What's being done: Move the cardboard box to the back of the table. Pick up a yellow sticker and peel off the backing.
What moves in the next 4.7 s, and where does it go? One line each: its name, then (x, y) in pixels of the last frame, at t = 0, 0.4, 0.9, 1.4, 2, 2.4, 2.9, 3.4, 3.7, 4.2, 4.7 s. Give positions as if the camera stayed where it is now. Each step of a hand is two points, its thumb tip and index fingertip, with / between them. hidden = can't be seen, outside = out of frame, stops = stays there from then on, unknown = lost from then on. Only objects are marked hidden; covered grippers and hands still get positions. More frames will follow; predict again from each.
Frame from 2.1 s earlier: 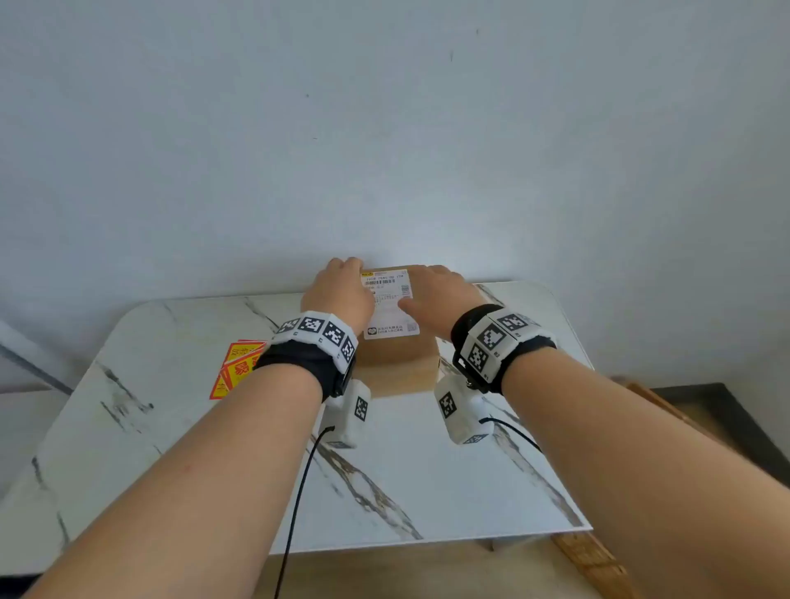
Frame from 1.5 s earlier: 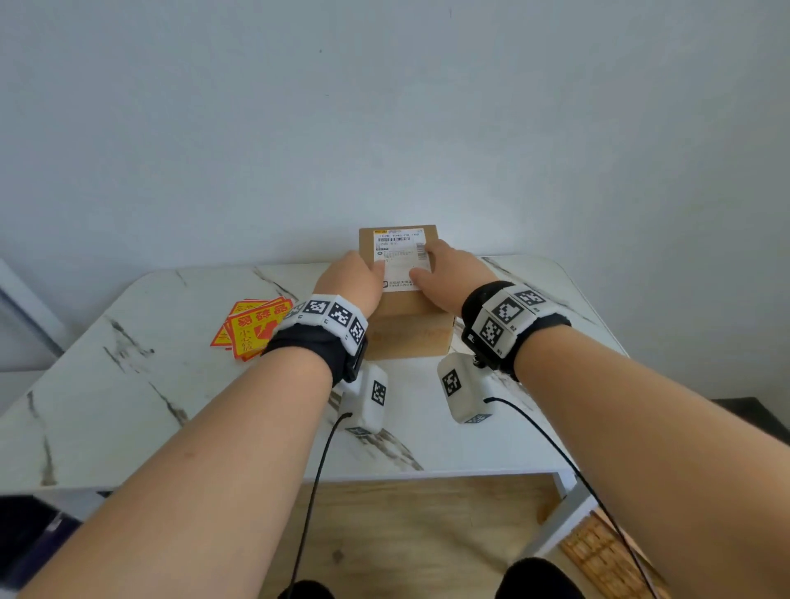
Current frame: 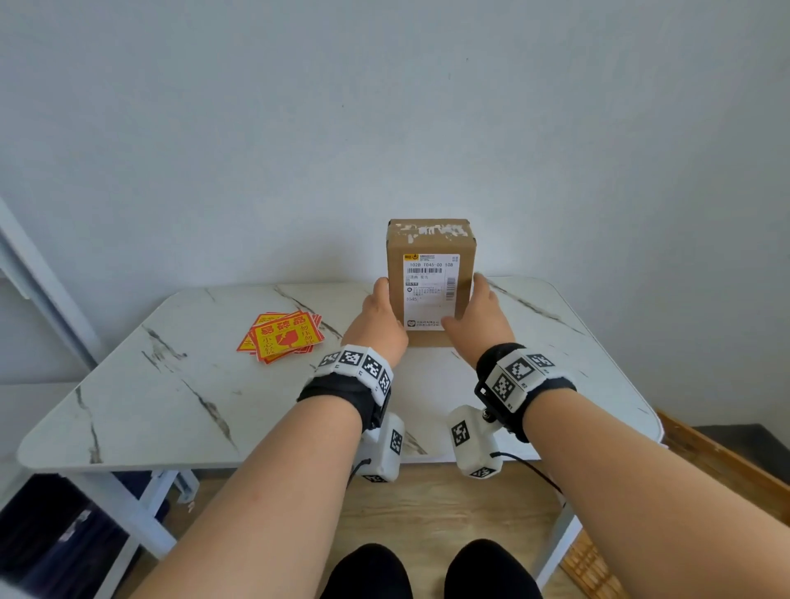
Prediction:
yellow and red fragile sticker: (285, 336) (285, 336) (285, 336) (287, 328) (333, 346) (414, 368) (410, 380) (409, 377) (408, 373) (416, 375) (409, 353)
white sticker backing paper: hidden hidden hidden hidden hidden hidden hidden hidden hidden (379, 382) (323, 373)
left hand: (396, 321)/(392, 280) (317, 329)/(319, 307) (258, 371)/(267, 357) (257, 364)/(269, 356) (294, 351)/(298, 359) (383, 394)/(380, 388) (392, 399)/(381, 384) (393, 400)/(374, 384) (390, 401)/(374, 385) (354, 388)/(358, 376) (287, 386)/(292, 377)
right hand: (449, 319)/(466, 283) (404, 307)/(404, 291) (314, 344)/(319, 346) (310, 341)/(314, 341) (370, 324)/(356, 326) (438, 359)/(436, 328) (423, 397)/(419, 397) (393, 419)/(403, 414) (409, 400)/(411, 408) (447, 371)/(442, 377) (457, 349)/(445, 346)

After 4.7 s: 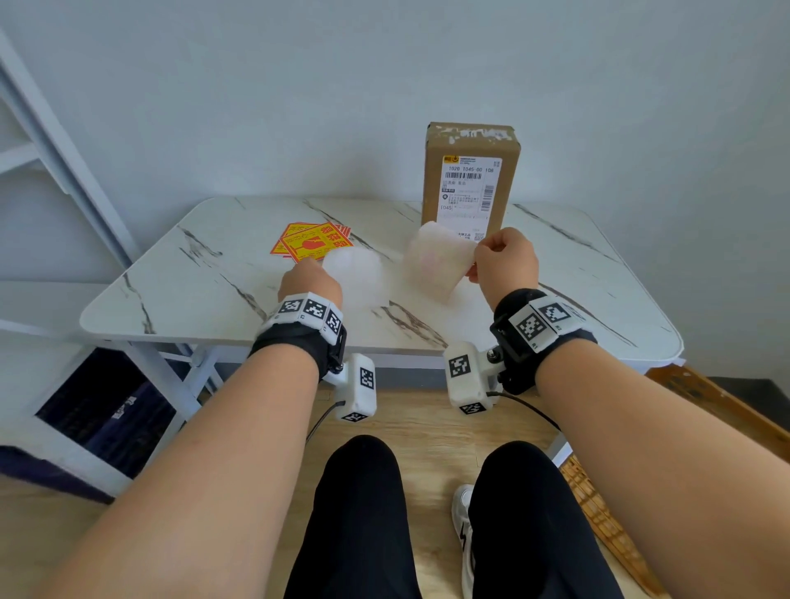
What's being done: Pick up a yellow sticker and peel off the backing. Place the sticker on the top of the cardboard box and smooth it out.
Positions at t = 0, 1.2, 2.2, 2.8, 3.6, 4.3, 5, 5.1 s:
yellow and red fragile sticker: (439, 261) (451, 238) (450, 200) (482, 133) (470, 115) stops
left hand: (321, 282)/(324, 277) (443, 247)/(438, 225) (423, 217)/(426, 174) (452, 130)/(430, 94) (450, 114)/(420, 94) (454, 119)/(420, 107) (452, 130)/(424, 109) (451, 130)/(431, 117)
right hand: (490, 253)/(479, 249) (453, 241)/(441, 239) (479, 212)/(478, 211) (519, 131)/(512, 110) (509, 126)/(519, 103) (509, 129)/(518, 106) (508, 137)/(511, 110) (509, 138)/(517, 107)

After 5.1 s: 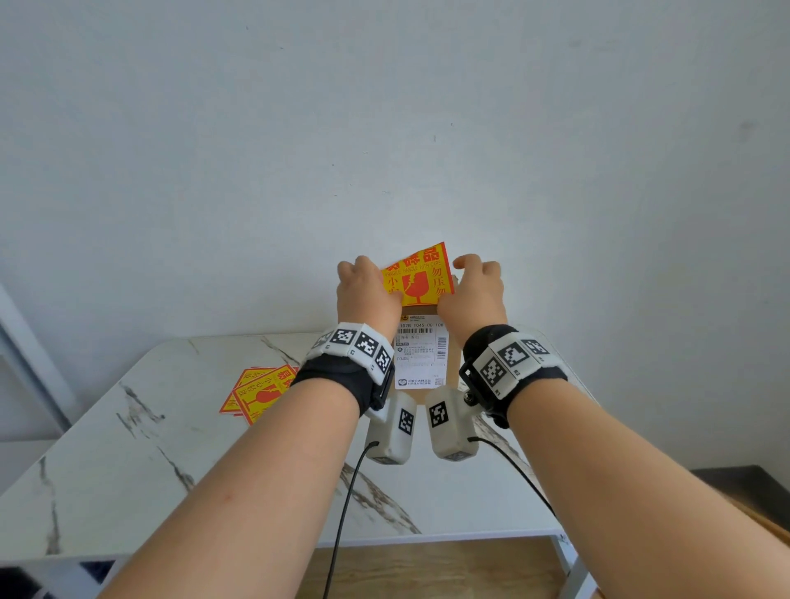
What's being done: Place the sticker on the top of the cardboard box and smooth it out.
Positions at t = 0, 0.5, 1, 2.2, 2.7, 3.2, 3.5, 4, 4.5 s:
yellow and red fragile sticker: (417, 277) (419, 286) (425, 296) (425, 307) (429, 309) (436, 308) (433, 309) (430, 310) (427, 310)
left hand: (398, 289)/(378, 278) (394, 291)/(394, 287) (404, 294)/(406, 299) (410, 299)/(413, 283) (420, 301)/(412, 290) (423, 303)/(421, 291) (420, 308)/(411, 286) (429, 312)/(400, 288) (441, 320)/(401, 288)
right hand: (453, 294)/(457, 264) (462, 295)/(466, 292) (459, 304)/(435, 302) (443, 294)/(421, 279) (447, 295)/(443, 295) (448, 303)/(444, 290) (442, 316)/(448, 290) (459, 316)/(451, 290) (460, 311)/(451, 293)

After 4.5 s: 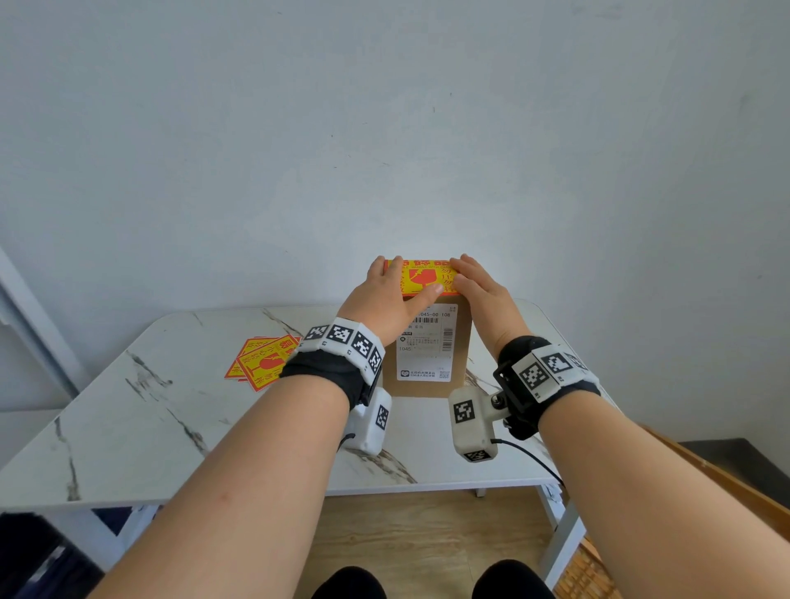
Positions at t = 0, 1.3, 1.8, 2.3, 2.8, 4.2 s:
yellow and red fragile sticker: (425, 277) (421, 286) (421, 314) (424, 326) (432, 333) (414, 274)
left hand: (438, 284)/(400, 256) (410, 287)/(379, 261) (384, 311)/(377, 271) (395, 312)/(415, 279) (409, 322)/(418, 282) (391, 278)/(387, 271)
right hand: (456, 277)/(448, 260) (457, 281)/(467, 278) (459, 297)/(436, 290) (458, 296)/(437, 298) (442, 283)/(456, 294) (431, 285)/(452, 286)

